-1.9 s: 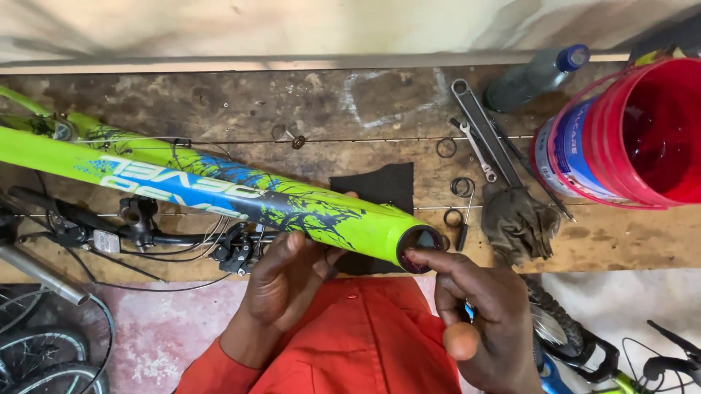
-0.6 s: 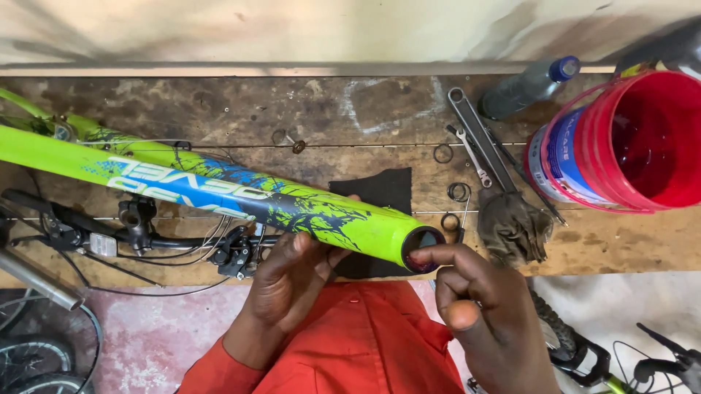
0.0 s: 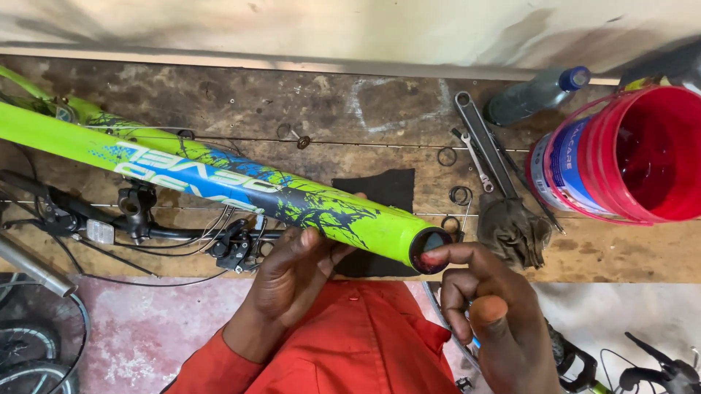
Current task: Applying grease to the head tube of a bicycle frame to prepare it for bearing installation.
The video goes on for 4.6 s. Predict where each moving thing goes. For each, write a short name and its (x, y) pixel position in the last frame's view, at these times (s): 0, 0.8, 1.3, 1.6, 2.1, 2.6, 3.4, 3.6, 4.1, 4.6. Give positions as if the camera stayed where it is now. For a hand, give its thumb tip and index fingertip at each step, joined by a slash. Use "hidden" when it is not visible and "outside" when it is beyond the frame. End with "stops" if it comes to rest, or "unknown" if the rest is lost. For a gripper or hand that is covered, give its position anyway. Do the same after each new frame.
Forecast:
lime green bicycle frame: (223, 185) (221, 188) (221, 191) (224, 192) (232, 194) (231, 189) (221, 195) (218, 197) (208, 200) (210, 206)
left hand: (315, 233)/(344, 201) (313, 238)/(343, 208) (313, 240)/(342, 208) (314, 242)/(345, 208) (314, 239)/(343, 202) (314, 239)/(342, 204) (309, 246)/(331, 206) (308, 249)/(332, 207) (304, 255)/(337, 217) (304, 262)/(338, 222)
right hand: (493, 301)/(425, 266) (455, 347)/(418, 265) outside/(422, 275) (489, 380)/(444, 279) (457, 382)/(423, 271) (463, 376)/(430, 279) (449, 370)/(428, 277) (400, 379)/(424, 289) outside/(418, 275) outside/(423, 252)

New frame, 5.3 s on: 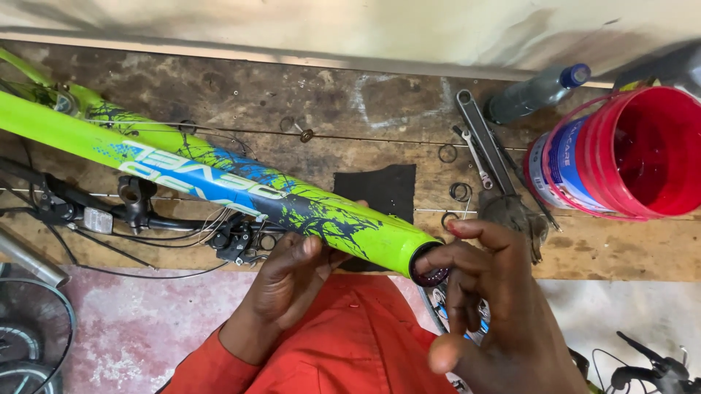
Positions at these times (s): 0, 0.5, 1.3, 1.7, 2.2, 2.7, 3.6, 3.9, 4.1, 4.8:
lime green bicycle frame: (226, 185) (228, 186) (236, 173) (233, 174) (233, 173) (235, 173) stops
small steel ball bearings: hidden hidden hidden hidden hidden hidden (492, 245) (481, 229) (478, 234) (448, 246)
left hand: (319, 242)/(349, 210) (320, 242)/(349, 211) (329, 219)/(345, 206) (328, 216)/(344, 204) (329, 218)/(346, 205) stops
right hand: (440, 360)/(456, 239) (477, 370)/(440, 259) (438, 299)/(476, 230) (364, 279)/(392, 223) (354, 273)/(372, 225) (491, 265)/(437, 218) (629, 334)/(540, 236) (622, 324)/(537, 220) (619, 337)/(542, 226) (622, 383)/(522, 241)

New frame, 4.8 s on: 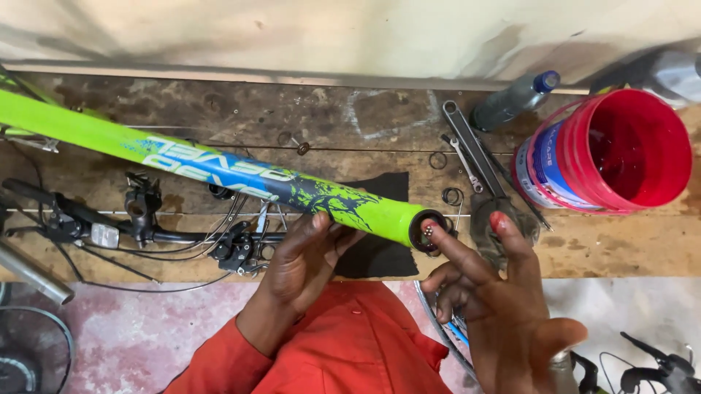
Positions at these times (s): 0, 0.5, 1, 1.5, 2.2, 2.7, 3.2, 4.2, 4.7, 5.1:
small steel ball bearings: (428, 230) (419, 226) (411, 228) (414, 232) hidden hidden hidden hidden hidden hidden
right hand: (581, 331)/(496, 223) (569, 312)/(488, 219) (551, 299)/(475, 220) (536, 298)/(473, 218) (474, 315)/(457, 216) (367, 360)/(433, 227) (400, 342)/(429, 241) outside/(532, 258) (556, 378)/(541, 239) (529, 361)/(525, 218)

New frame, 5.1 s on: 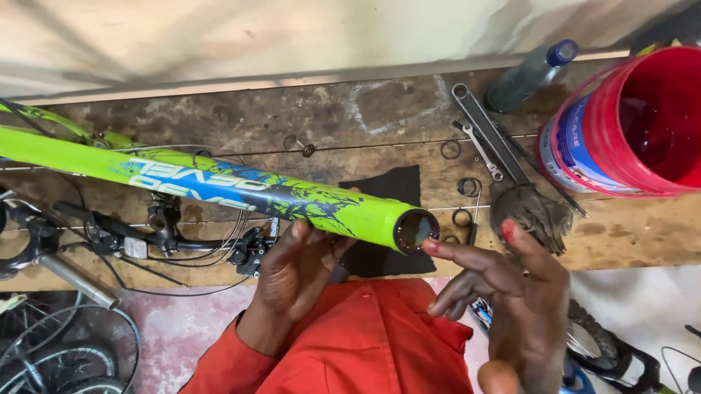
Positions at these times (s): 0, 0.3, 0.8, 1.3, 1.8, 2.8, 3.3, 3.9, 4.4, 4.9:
lime green bicycle frame: (221, 187) (219, 188) (216, 192) (217, 194) (215, 195) (214, 198) (215, 200) (216, 200) (213, 202) (212, 205)
left hand: (304, 223)/(331, 198) (300, 221)/(330, 194) (300, 226)/(328, 196) (299, 228)/(326, 197) (300, 228)/(329, 200) (298, 232)/(330, 203) (297, 233)/(328, 205) (299, 233)/(325, 201) (296, 236)/(328, 206) (294, 240)/(323, 208)
right hand: outside/(513, 226) (479, 372)/(490, 224) (462, 384)/(473, 227) (464, 389)/(468, 233) (464, 390)/(461, 235) outside/(459, 238) (480, 389)/(465, 239) outside/(495, 233) outside/(456, 248) outside/(464, 268)

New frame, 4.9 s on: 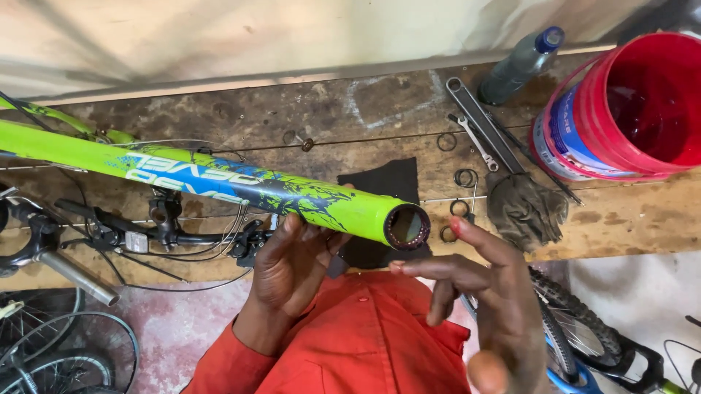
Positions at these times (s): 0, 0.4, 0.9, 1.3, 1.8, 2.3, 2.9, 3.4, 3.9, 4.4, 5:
left hand: (294, 216)/(322, 189) (296, 217)/(326, 188) (295, 209)/(321, 193) (295, 208)/(320, 192) (297, 209)/(317, 193) (298, 207)/(319, 193) (296, 209)/(318, 194) (296, 206)/(315, 194) stops
right hand: (492, 375)/(459, 230) (500, 376)/(463, 228) (381, 262)/(402, 230) (353, 283)/(350, 231) (351, 282)/(346, 232) (385, 242)/(372, 230) (358, 277)/(356, 233) (425, 229)/(389, 214) (384, 265)/(385, 226) (362, 271)/(358, 237) (364, 268)/(363, 231)

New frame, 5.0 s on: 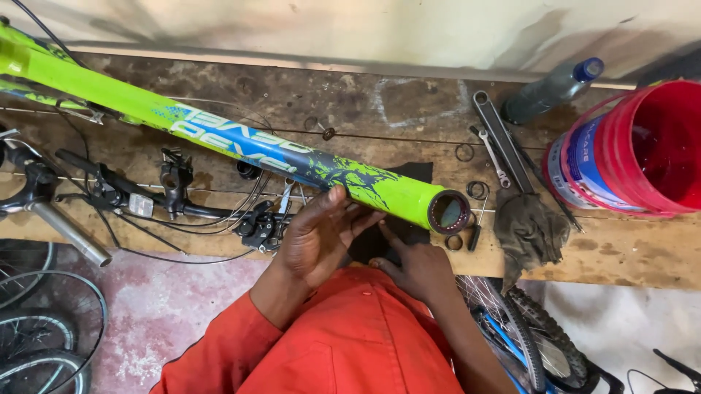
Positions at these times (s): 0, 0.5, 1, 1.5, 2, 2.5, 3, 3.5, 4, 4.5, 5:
left hand: (342, 191)/(355, 184) (340, 190)/(356, 180) (340, 192)/(359, 182) (342, 192)/(365, 181) (342, 191)/(364, 182) (343, 192)/(364, 183) (344, 194)/(364, 185) (345, 194)/(365, 183) (347, 195)/(367, 182) (350, 193)/(374, 179) (350, 193)/(374, 179)
right hand: (376, 263)/(378, 227) (470, 240)/(409, 226) (572, 281)/(483, 220) (529, 283)/(478, 205) (438, 288)/(473, 207) (457, 299)/(466, 222) (472, 315)/(462, 237) (465, 317)/(457, 238) (474, 322)/(458, 232) (475, 302)/(468, 222) (504, 291)/(475, 219)

